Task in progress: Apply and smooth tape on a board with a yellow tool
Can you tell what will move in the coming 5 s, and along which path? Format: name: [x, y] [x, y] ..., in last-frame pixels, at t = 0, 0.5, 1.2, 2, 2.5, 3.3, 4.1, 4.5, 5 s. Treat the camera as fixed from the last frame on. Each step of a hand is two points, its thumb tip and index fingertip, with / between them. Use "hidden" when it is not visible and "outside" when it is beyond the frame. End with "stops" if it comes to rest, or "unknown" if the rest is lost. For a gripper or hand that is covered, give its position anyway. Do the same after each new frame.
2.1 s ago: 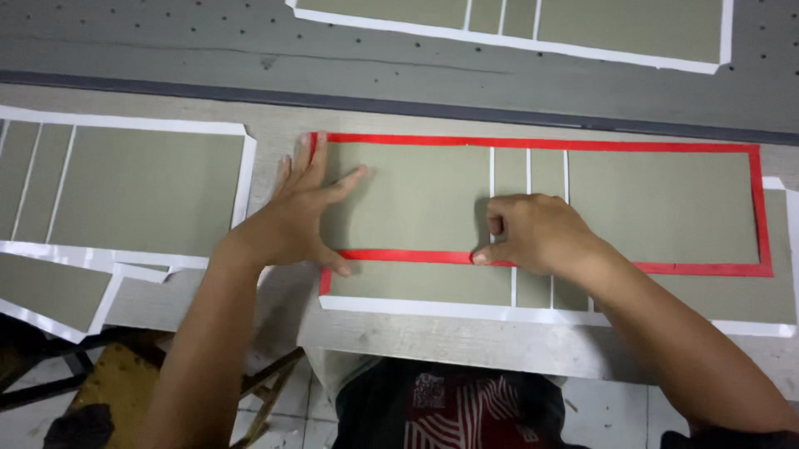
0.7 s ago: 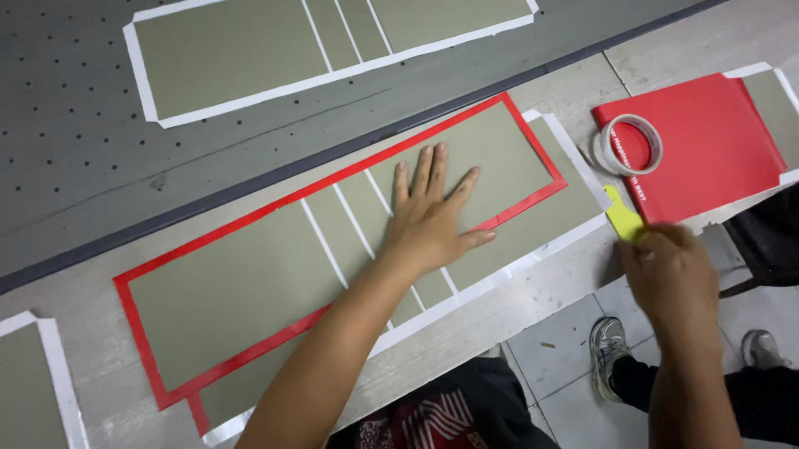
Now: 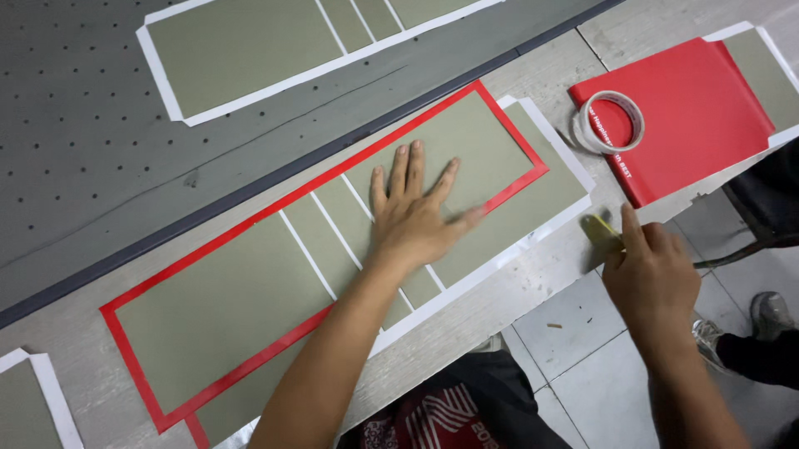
yellow plastic scraper: [607, 228] [491, 208] [544, 190] [358, 315] [218, 423] [411, 254] [479, 191] [511, 197] [498, 190]
left hand: [479, 210]/[455, 155] [448, 193]/[441, 158] [389, 253]/[380, 192] [263, 362]/[233, 290] [183, 348]/[178, 297] [309, 332]/[286, 282] [395, 290]/[406, 246] [395, 284]/[404, 248] [397, 281]/[403, 236]
right hand: [625, 245]/[626, 209] [478, 218]/[508, 208] [537, 185]/[543, 179] [393, 319]/[355, 294] [244, 416]/[217, 400] [386, 274]/[391, 258] [511, 200]/[492, 193] [502, 221]/[511, 192] [485, 234]/[489, 187]

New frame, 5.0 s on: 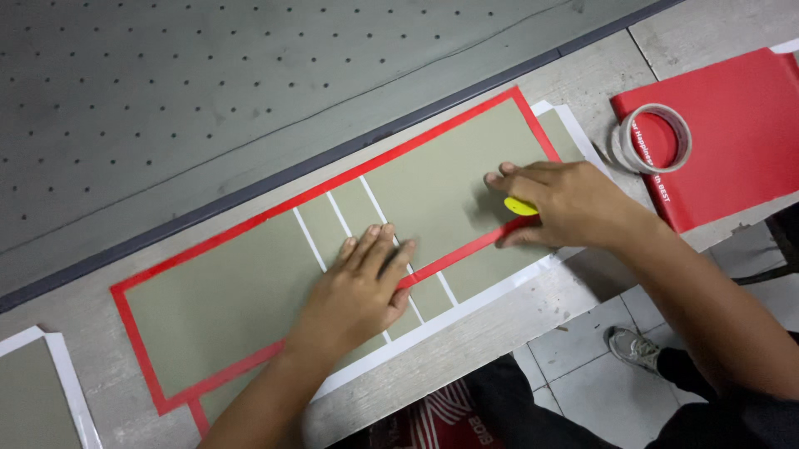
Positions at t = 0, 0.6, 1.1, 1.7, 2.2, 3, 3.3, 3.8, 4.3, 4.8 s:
red-covered board with fully folded red border: [350, 243] [306, 279] [265, 285] [188, 37] outside outside stops
yellow plastic scraper: [519, 205] [599, 288] [594, 241] [455, 37] [247, 18] [593, 221] [680, 204] [635, 209] [598, 252] [671, 220]
left hand: [405, 291]/[414, 246] [347, 286]/[390, 276] [310, 256]/[380, 233] [171, 119]/[41, 45] [268, 159]/[242, 119] [441, 300]/[437, 232] [441, 343]/[432, 267] [488, 288]/[515, 244] [532, 222]/[565, 188] [528, 212]/[572, 177]
right hand: [501, 249]/[510, 200] [590, 239]/[543, 244] [624, 191]/[537, 206] [421, 53]/[429, 73] [263, 40]/[265, 37] [605, 233]/[576, 198] [661, 202]/[646, 170] [613, 202]/[634, 237] [595, 256]/[580, 227] [654, 215]/[676, 223]

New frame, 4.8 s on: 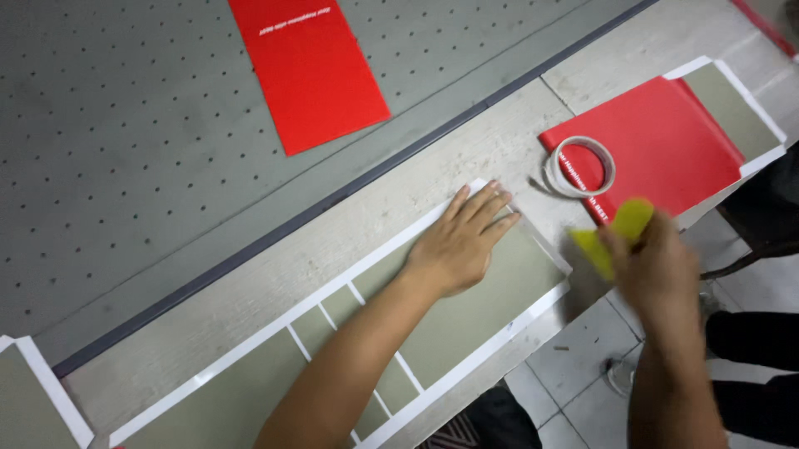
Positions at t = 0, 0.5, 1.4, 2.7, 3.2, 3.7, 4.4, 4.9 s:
yellow plastic scraper: [614, 234] [624, 224] [654, 192] stops
roll of white double-sided tape: [579, 167] [571, 165] [591, 254] [520, 258] [565, 272] [568, 265] [595, 199] [593, 182]
left hand: [486, 245]/[518, 209] [498, 241]/[516, 198] [545, 235]/[536, 230] [497, 188]/[474, 139] [494, 188]/[451, 116] [496, 190]/[461, 113] [505, 188]/[472, 118] [506, 187]/[467, 120]
right hand: [597, 232]/[619, 236] [570, 183]/[563, 163] [552, 253]/[552, 226] [524, 196]/[522, 204] [547, 224]/[556, 215] [551, 224]/[548, 226] [556, 158]/[563, 169] [549, 149]/[552, 150]

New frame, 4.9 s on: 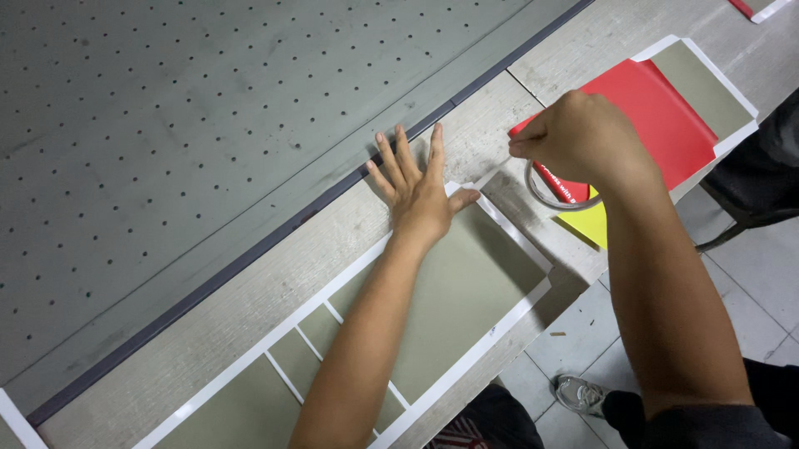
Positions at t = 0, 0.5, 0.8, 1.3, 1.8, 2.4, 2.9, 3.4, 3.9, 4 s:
roll of white double-sided tape: [564, 180] [568, 230] [537, 234] [527, 188] [525, 200] [531, 286] [498, 253] [498, 253] [511, 265] [536, 274]
left hand: [480, 189]/[434, 124] [463, 181]/[434, 123] [457, 171]/[462, 160] [545, 213]/[508, 144] [543, 256]/[537, 129] [501, 203]/[503, 193] [451, 185]/[446, 135] [464, 186]/[451, 131] [471, 187]/[440, 124] [472, 187]/[439, 124]
right hand: [517, 149]/[521, 149] [543, 175]/[538, 185] [541, 214]/[543, 186] [533, 243]/[611, 156] [551, 201]/[547, 158] [522, 220]/[523, 214] [489, 195]/[485, 205] [490, 195]/[488, 207] [497, 211]/[506, 220] [519, 222]/[525, 214]

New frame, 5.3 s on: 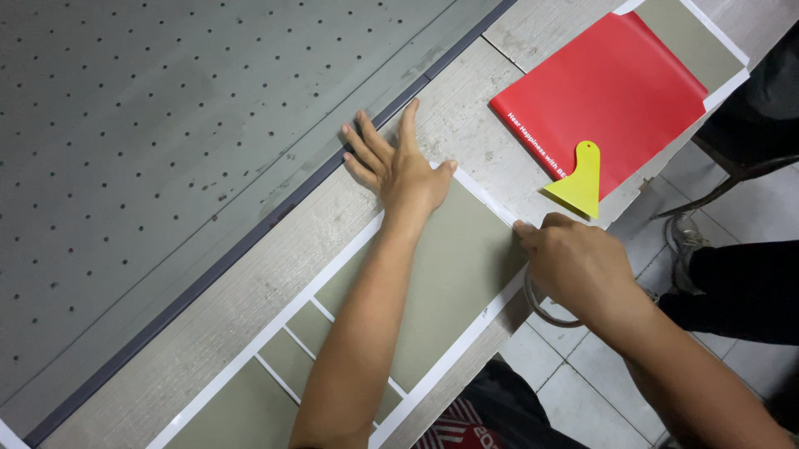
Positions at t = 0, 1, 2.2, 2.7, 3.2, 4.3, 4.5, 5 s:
roll of white double-sided tape: [557, 294] [584, 303] [665, 348] [640, 136] [575, 171] stops
white tape backing strip: hidden hidden hidden hidden [510, 221] [510, 221] [508, 218] [508, 184]
left hand: [449, 167]/[412, 103] [521, 227]/[487, 134] [541, 238]/[478, 135] [538, 260]/[486, 167] [529, 262]/[492, 199] stops
right hand: [547, 252]/[526, 244] [547, 248]/[552, 241] [653, 254]/[692, 196] [584, 154]/[569, 128] [538, 250]/[532, 238] [540, 252]/[535, 243] [546, 247]/[543, 247] [542, 175]/[539, 168]

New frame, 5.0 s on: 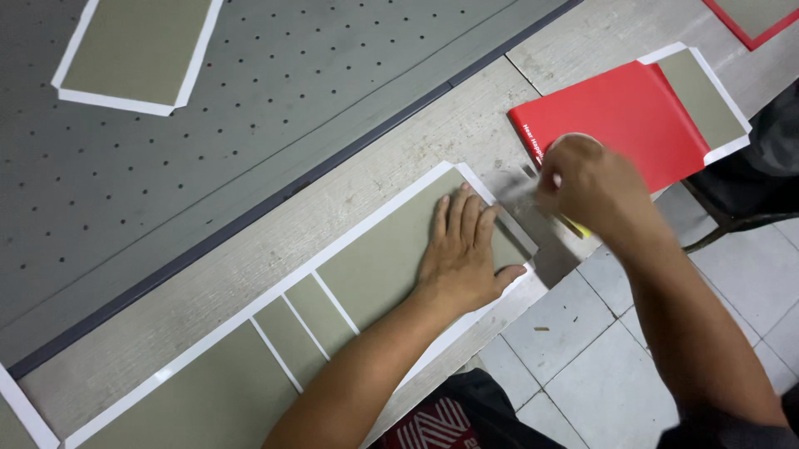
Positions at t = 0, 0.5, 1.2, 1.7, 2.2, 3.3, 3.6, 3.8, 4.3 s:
yellow plastic scraper: [576, 227] [576, 227] [576, 227] [602, 194] [593, 231] [457, 247] [464, 203] [456, 198] [497, 244]
white tape backing strip: [517, 192] [660, 285] hidden hidden hidden hidden hidden hidden hidden
left hand: [524, 269]/[493, 205] [466, 259]/[492, 210] [470, 226]/[497, 217] [468, 220]/[505, 220] [471, 227]/[502, 219] [466, 222]/[468, 197] [441, 182]/[443, 189] [439, 174]/[430, 174] [444, 190]/[454, 185]
right hand: [549, 189]/[547, 182] [680, 315]/[698, 336] [517, 269]/[509, 254] [568, 209]/[617, 179] [579, 243]/[581, 235] [478, 261]/[463, 236] [491, 218]/[472, 191] [479, 205]/[461, 187] [518, 245]/[488, 220]

